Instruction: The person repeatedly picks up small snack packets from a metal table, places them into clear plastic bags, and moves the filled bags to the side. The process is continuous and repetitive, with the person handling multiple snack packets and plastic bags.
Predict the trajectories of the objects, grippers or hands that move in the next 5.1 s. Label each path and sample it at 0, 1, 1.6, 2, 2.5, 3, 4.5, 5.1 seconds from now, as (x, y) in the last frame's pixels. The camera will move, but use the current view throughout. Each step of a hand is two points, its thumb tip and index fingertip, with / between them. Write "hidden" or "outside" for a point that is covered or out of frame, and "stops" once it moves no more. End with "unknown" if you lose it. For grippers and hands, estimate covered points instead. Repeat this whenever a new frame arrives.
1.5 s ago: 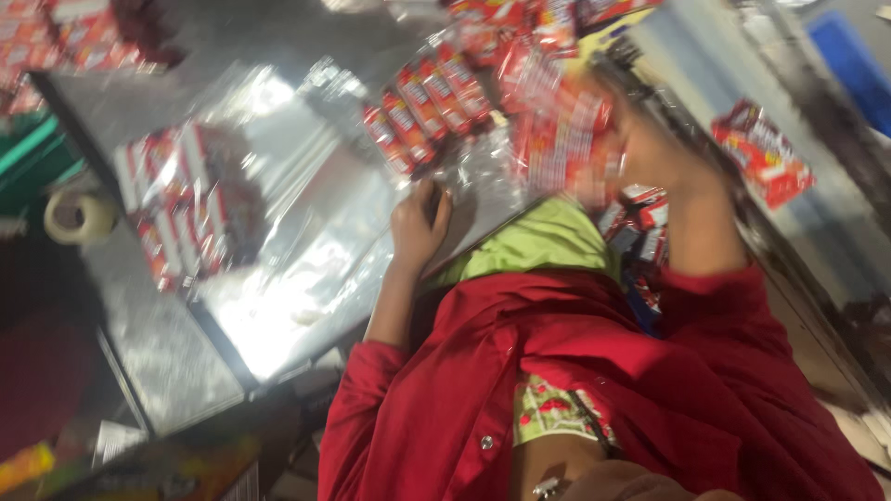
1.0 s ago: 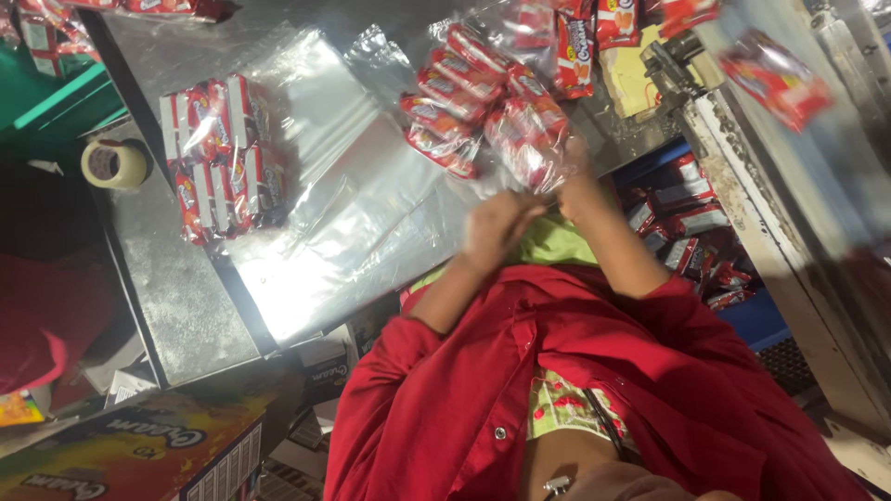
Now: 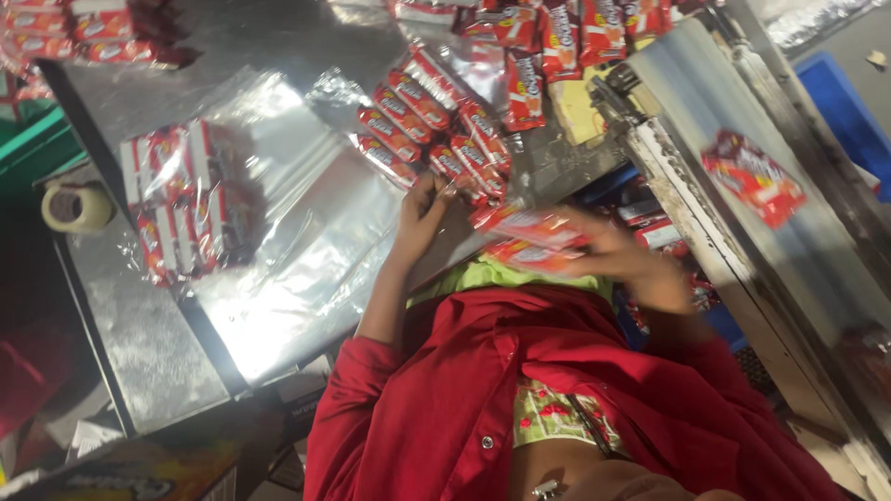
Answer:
clear plastic bag: (432, 128) hidden outside stops
clear plastic bag: hidden (380, 144) (396, 147) (391, 159) (402, 140) (412, 127) (451, 140) (442, 130)
bunch of red snack packets: hidden hidden hidden (793, 155) (890, 174) (452, 193) (458, 147) (433, 81)
bunch of red snack packets: hidden hidden hidden hidden hidden hidden (765, 164) (409, 142)
left hand: (448, 193)/(443, 202) (453, 249)/(449, 228) (457, 232)/(458, 208) (443, 209)/(436, 210) (442, 196)/(438, 181) (420, 183)/(421, 173) (471, 209)/(454, 206) (476, 222)/(470, 214)

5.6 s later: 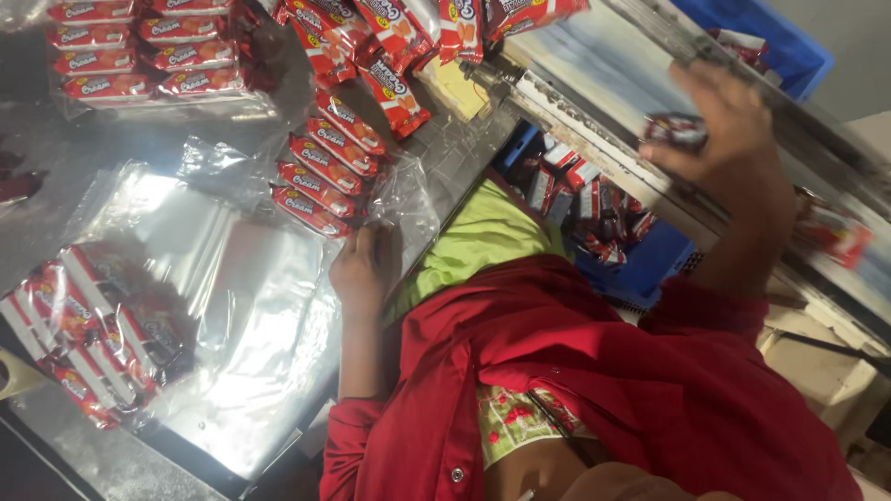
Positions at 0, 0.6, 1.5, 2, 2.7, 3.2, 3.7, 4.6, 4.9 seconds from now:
clear plastic bag: (341, 178) (333, 171) (322, 177) (332, 167) (308, 184) (276, 182) (205, 161) (39, 112) (39, 112)
clear plastic bag: hidden hidden hidden hidden hidden hidden (261, 232) (295, 205) (298, 193)
bunch of red snack packets: (334, 146) (322, 142) (299, 136) (310, 130) (295, 141) (248, 122) hidden hidden hidden
bunch of red snack packets: (312, 199) (301, 200) (288, 199) (288, 189) (273, 194) (243, 186) hidden hidden hidden
bunch of red snack packets: (675, 132) (688, 55) (386, 177) (380, 181) (365, 195) (340, 155) hidden hidden hidden
bunch of red snack packets: hidden hidden hidden (614, 80) (423, 263) (336, 219) hidden hidden hidden
left hand: (388, 227)/(379, 229) (373, 228)/(366, 230) (405, 236)/(374, 231) (397, 235)/(367, 232) (350, 233)/(354, 238) (364, 277)/(344, 265) (368, 285)/(345, 273) (381, 268)/(384, 250) (362, 267)/(357, 251)
right hand: (638, 140)/(666, 61) (638, 96)/(683, 13) (423, 206)/(418, 198) (603, 114)/(621, 36) (442, 269)/(420, 233) (392, 218)/(388, 172) (152, 160)/(129, 140) (515, 163)/(501, 131) (608, 95)/(632, 27)

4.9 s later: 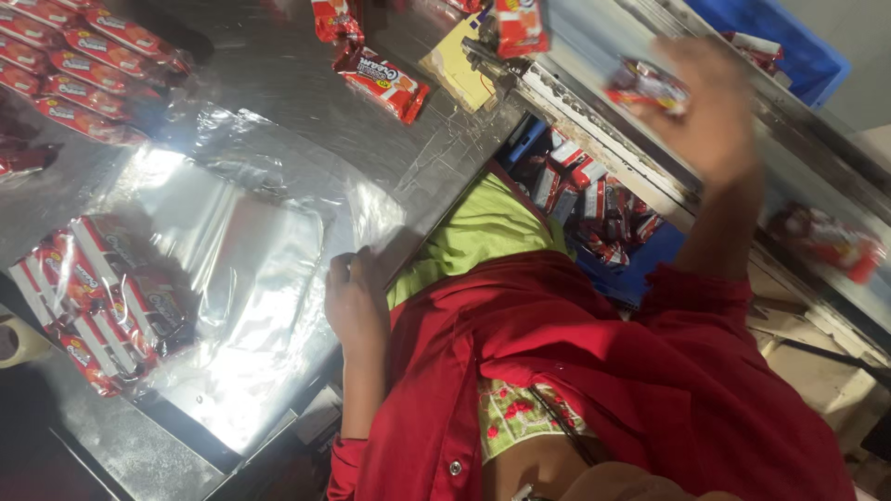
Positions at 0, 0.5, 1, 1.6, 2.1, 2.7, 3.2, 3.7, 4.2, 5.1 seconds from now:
clear plastic bag: (313, 188) (317, 171) (294, 199) (294, 198) (283, 211) (274, 197) (311, 197) (340, 180) (347, 182) (311, 173)
bunch of red snack packets: (647, 89) (619, 74) (488, 98) (385, 126) (388, 145) (358, 228) (338, 173) (350, 182) (357, 185) (295, 130)
left hand: (372, 264)/(368, 248) (371, 238)/(366, 225) (387, 232)/(375, 225) (349, 262)/(334, 237) (344, 268)/(322, 244) (343, 230)/(337, 220) (307, 271)/(289, 265) (392, 241)/(372, 234) (395, 242)/(376, 242) (390, 255)/(386, 261)
right hand: (622, 109)/(649, 46) (626, 127)/(645, 59) (503, 155)/(540, 59) (414, 165)/(393, 120) (407, 185)/(386, 131) (391, 258)/(369, 216) (366, 205)/(363, 169) (534, 131)/(544, 99) unknown

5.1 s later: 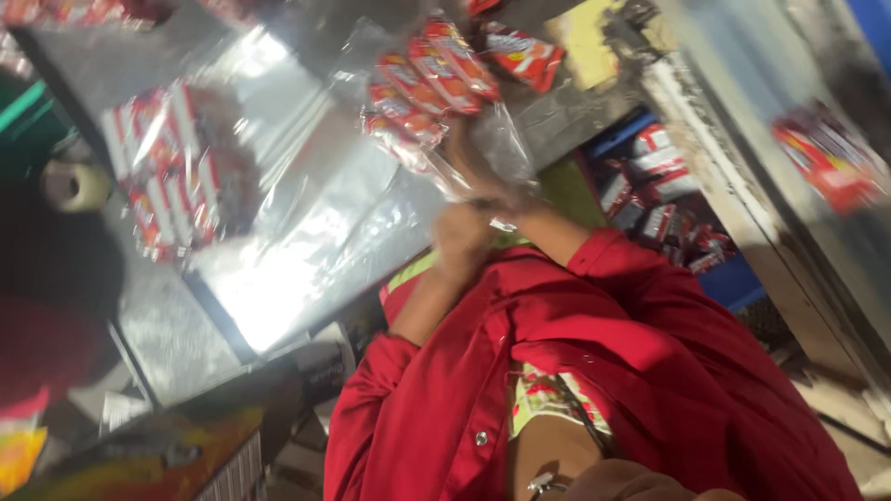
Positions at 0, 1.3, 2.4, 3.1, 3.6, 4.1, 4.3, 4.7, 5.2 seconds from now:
clear plastic bag: (439, 111) (448, 111) (457, 102) (358, 24) outside stops
clear plastic bag: hidden hidden hidden (442, 152) (444, 132) (419, 134) (421, 118) (418, 123) (400, 101)
bunch of red snack packets: hidden (496, 173) (494, 139) hidden hidden hidden hidden hidden hidden
bunch of red snack packets: hidden hidden hidden hidden hidden (682, 27) (539, 88) (500, 106) (432, 171)
left hand: (478, 215)/(473, 220) (464, 181)/(467, 180) (470, 177)/(464, 181) (492, 217)/(468, 176) (472, 211)/(465, 192) (468, 192)/(455, 191) (473, 183)/(463, 168) (451, 200)/(450, 188) (386, 139)/(399, 138)
right hand: (445, 196)/(441, 144) (505, 198)/(509, 155) (581, 260)/(553, 195) (396, 52)/(398, 12) unknown

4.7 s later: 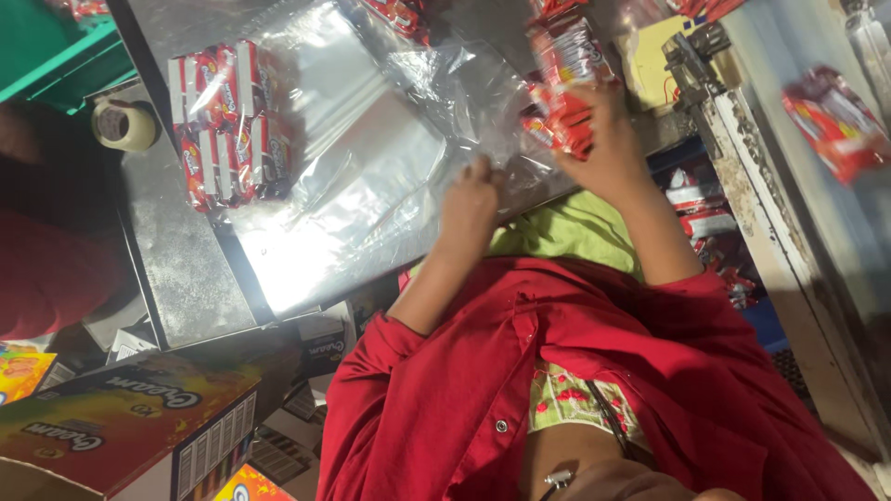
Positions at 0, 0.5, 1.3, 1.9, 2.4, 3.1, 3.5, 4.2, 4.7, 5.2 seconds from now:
clear plastic bag: (473, 111) (460, 87) (482, 115) (515, 119) (520, 120) (498, 117) (500, 109) (483, 99) (499, 96) (499, 99)
bunch of red snack packets: (561, 109) (479, 161) (485, 141) (521, 126) (505, 113) (492, 65) (494, 66) (479, 66) (478, 29) (483, 51)
bunch of red snack packets: hidden hidden hidden hidden hidden (455, 124) (442, 105) (427, 106) (443, 95) (445, 98)
bunch of red snack packets: hidden hidden hidden hidden hidden hidden (770, 65) (818, 133) (524, 114) (524, 130)
left hand: (490, 193)/(491, 181) (440, 121)/(452, 123) (523, 174)/(524, 164) (525, 201)/(491, 186) (503, 197)/(494, 181) (529, 221)/(519, 217) (507, 181)/(496, 178) (463, 169)/(470, 173) (527, 201)/(515, 184) (511, 199)/(491, 176)
right hand: (560, 157)/(579, 104) (525, 221)/(509, 195) (520, 207)/(513, 156) (525, 169)/(546, 127) (714, 2)/(733, 2) (468, 174)/(464, 143) (745, 90)/(793, 47) (760, 211)/(863, 116) (514, 162)/(537, 116) (721, 35)/(747, 28)

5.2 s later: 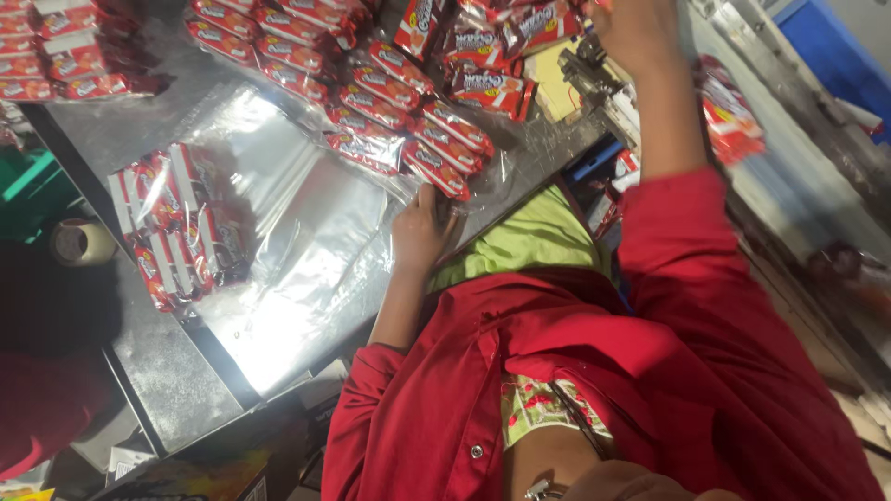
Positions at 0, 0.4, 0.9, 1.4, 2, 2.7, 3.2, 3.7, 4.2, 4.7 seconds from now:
clear plastic bag: (411, 128) (392, 134) (340, 150) (304, 90) (261, 17) stops
clear plastic bag: hidden hidden hidden (306, 229) (317, 180) (359, 175) (337, 155) (387, 137) (394, 137) (397, 139)
bunch of red snack packets: (365, 139) (361, 144) (311, 145) hidden hidden hidden hidden hidden hidden hidden
bunch of red snack packets: (448, 146) (446, 147) (400, 116) hidden hidden hidden hidden hidden hidden hidden
bunch of red snack packets: (596, 8) (567, 125) (404, 174) hidden hidden hidden hidden hidden hidden hidden
bunch of red snack packets: hidden hidden hidden hidden (683, 42) (722, 54) (407, 209) (415, 151) stops
left hand: (458, 213)/(432, 197) (443, 205)/(430, 192) (408, 233)/(396, 219) (357, 291)/(347, 276) (370, 219)/(358, 236) (399, 213)/(393, 209) (372, 198)/(373, 193) (426, 222)/(407, 210) (438, 208)/(417, 211) (442, 208)/(422, 211)
right hand: (596, 11)/outside (572, 172)/(577, 91) (429, 186)/(430, 156) unknown

